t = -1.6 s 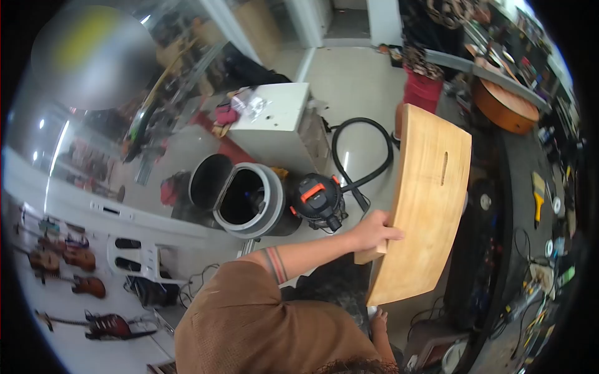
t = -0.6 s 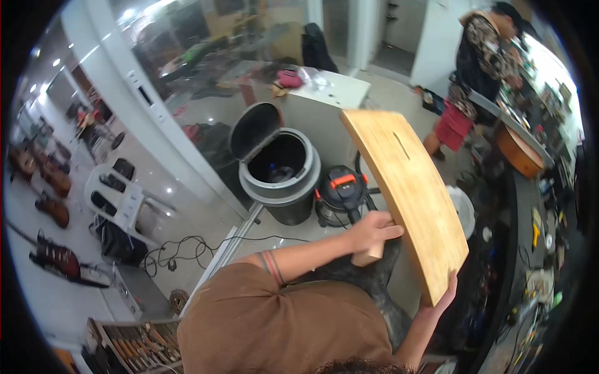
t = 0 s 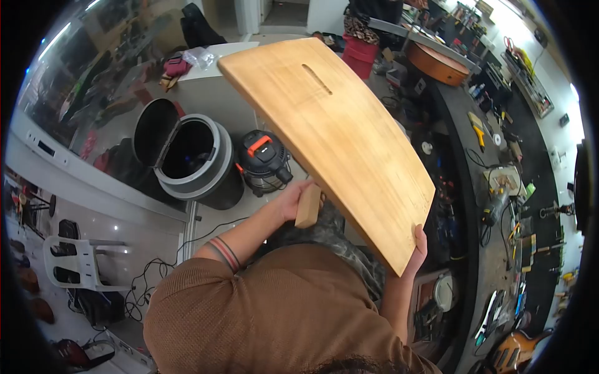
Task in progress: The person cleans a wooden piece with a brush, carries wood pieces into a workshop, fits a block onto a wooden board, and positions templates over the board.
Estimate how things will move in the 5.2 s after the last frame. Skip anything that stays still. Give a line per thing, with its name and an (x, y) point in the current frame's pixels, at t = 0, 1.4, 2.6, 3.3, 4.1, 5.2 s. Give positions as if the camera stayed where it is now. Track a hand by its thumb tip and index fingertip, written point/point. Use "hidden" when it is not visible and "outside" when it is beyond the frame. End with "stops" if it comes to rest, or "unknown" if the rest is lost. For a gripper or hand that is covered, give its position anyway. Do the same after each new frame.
large wooden board with a slot: (348, 145) (447, 217) (450, 264) (447, 272) stops
small pale wooden block: (309, 206) (419, 226) (436, 291) (457, 279) (454, 278) (452, 276)
left hand: (313, 177)/(323, 188) (430, 209)/(433, 200) (432, 271)/(443, 282) (451, 265)/(465, 271) (449, 261)/(466, 262) (448, 259)/(462, 257)
right hand: (420, 228)/(404, 210) (430, 252)/(433, 241) (455, 300)/(453, 287) (452, 304)/(450, 292) (447, 290)/(460, 286) (446, 289)/(458, 284)

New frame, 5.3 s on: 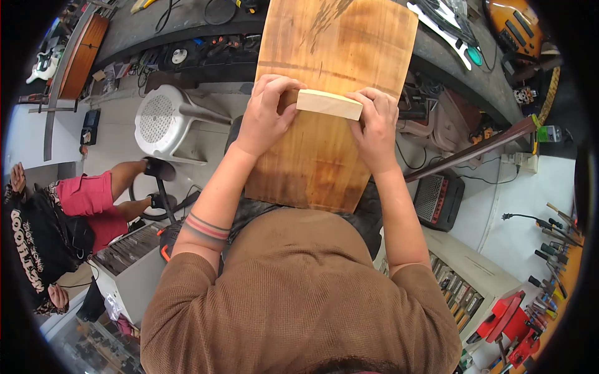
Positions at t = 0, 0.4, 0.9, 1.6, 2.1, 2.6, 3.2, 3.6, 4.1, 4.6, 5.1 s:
large wooden board with a slot: (329, 86) (329, 86) (329, 86) (329, 86) (329, 86) (329, 86) (363, 85) (423, 126) (343, 227) (353, 214) (354, 210)
small pale wooden block: (329, 105) (329, 104) (332, 103) (328, 101) (328, 103) (329, 104) (357, 126) (398, 196) hidden hidden hidden
left hand: (294, 104)/(294, 84) (292, 113)/(306, 91) (310, 127)/(331, 112) (318, 100)/(298, 87) (312, 102)/(298, 93) (309, 98)/(275, 72) (336, 131)/(267, 51) (363, 208)/(308, 99) (282, 176)/(300, 157) (283, 166)/(300, 146) (288, 168)/(303, 138)
right hand: (350, 114)/(350, 95) (351, 114)/(350, 95) (356, 122)/(367, 98) (348, 110)/(356, 108) (349, 108)/(351, 107) (353, 112)/(391, 98) (381, 145)/(442, 117) (409, 225)/(488, 211) (430, 241)/(421, 224) (438, 228)/(425, 214) (439, 229)/(427, 204)

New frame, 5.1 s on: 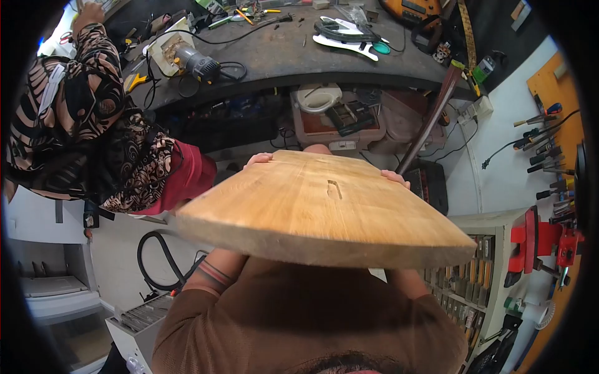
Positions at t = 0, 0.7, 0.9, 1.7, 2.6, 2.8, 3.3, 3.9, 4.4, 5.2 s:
large wooden board with a slot: (323, 204) (315, 87) (328, 139) (316, 175) (277, 121) stops
small pale wooden block: hidden (314, 146) (322, 174) hidden (275, 129) stops
left hand: (255, 179)/(262, 158) (305, 167)/(232, 118) (312, 197)/(235, 138) (284, 178)/(263, 130) (259, 127)/(227, 114) (251, 124)/(228, 113) (254, 148)/(258, 127) (261, 135)/(257, 126) stops
right hand: (403, 190)/(383, 176) (331, 166)/(391, 116) (337, 195)/(400, 148) (350, 177)/(382, 143) (291, 125)/(324, 106) (298, 124)/(321, 94) (298, 139)/(292, 117) (298, 137)/(289, 119) (297, 136)/(291, 112) (298, 137)/(287, 119)

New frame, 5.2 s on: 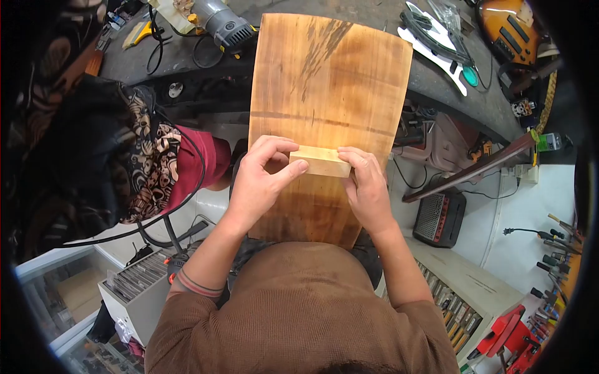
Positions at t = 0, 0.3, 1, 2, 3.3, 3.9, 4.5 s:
large wooden board with a slot: (323, 129) (323, 129) (323, 131) (321, 132) (351, 260) (336, 264) (329, 262)
left hand: (303, 165)/(297, 150) (302, 166)/(296, 152) (300, 162)/(245, 120) (302, 164)/(254, 121) (316, 280)/(290, 225) (255, 236)/(273, 205) (246, 216)/(268, 198)
right hand: (349, 175)/(344, 154) (349, 175)/(345, 155) (380, 170)/(397, 146) (364, 170)/(397, 141) (441, 276)/(426, 251) (435, 273)/(413, 265) (432, 254)/(408, 250)

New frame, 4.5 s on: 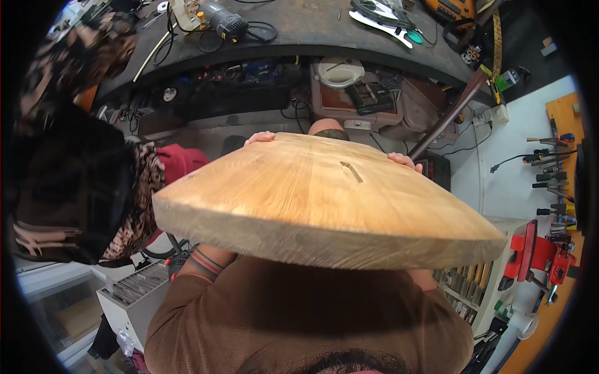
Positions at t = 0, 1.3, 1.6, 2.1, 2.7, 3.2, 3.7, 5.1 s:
large wooden board with a slot: (328, 194) (327, 175) (327, 178) (315, 64) (302, 87) (302, 83) (302, 80) (306, 89)
small pale wooden block: hidden hidden hidden (316, 90) (303, 99) (308, 93) (305, 95) (441, 53)
left hand: (248, 147)/(266, 132) (238, 144)/(266, 139) (268, 155)/(267, 127) (296, 94)/(245, 50) (285, 99)/(253, 79) (288, 110)/(300, 87) (284, 110)/(298, 92) (263, 104)/(252, 93)
right hand: (419, 167)/(395, 162) (419, 156)/(394, 151) (413, 169)/(396, 146) (340, 97)/(381, 64) (320, 100)/(352, 82) (322, 103)/(353, 75) (341, 108)/(329, 90) (442, 68)/(452, 57)

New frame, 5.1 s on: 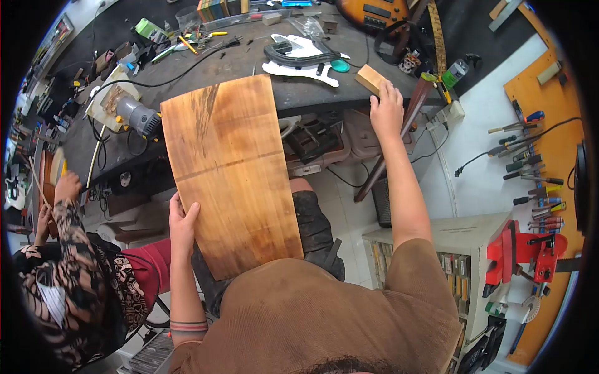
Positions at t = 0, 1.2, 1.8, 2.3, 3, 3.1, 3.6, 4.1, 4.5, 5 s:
large wooden board with a slot: (234, 173) (224, 8) (243, 199) (242, 192) (266, 148) (283, 137) (376, 125) (343, 125) (317, 120) (271, 112)
gray trim router with base plate: (133, 112) (133, 112) (133, 112) (133, 112) (133, 112) (133, 112) (134, 105) (120, 103) (83, 113) (68, 146)
left hand: (196, 203)/(186, 190) (84, 170)/(66, 133) (190, 218)/(185, 205) (202, 217)/(193, 201) (199, 258)/(195, 215) (177, 228)/(185, 191) (147, 95)/(131, 114) (134, 100)/(115, 108) (90, 103)/(84, 119) (77, 133)/(79, 136)
right hand: (375, 97)/(384, 81) (448, 81)/(394, 26) (305, 179)/(289, 134) (294, 170)/(277, 162) (352, 152)/(326, 139) (378, 156)/(353, 136) (425, 182)/(402, 162) (396, 161)/(383, 148) (376, 149)/(363, 138) (324, 125)/(308, 121)

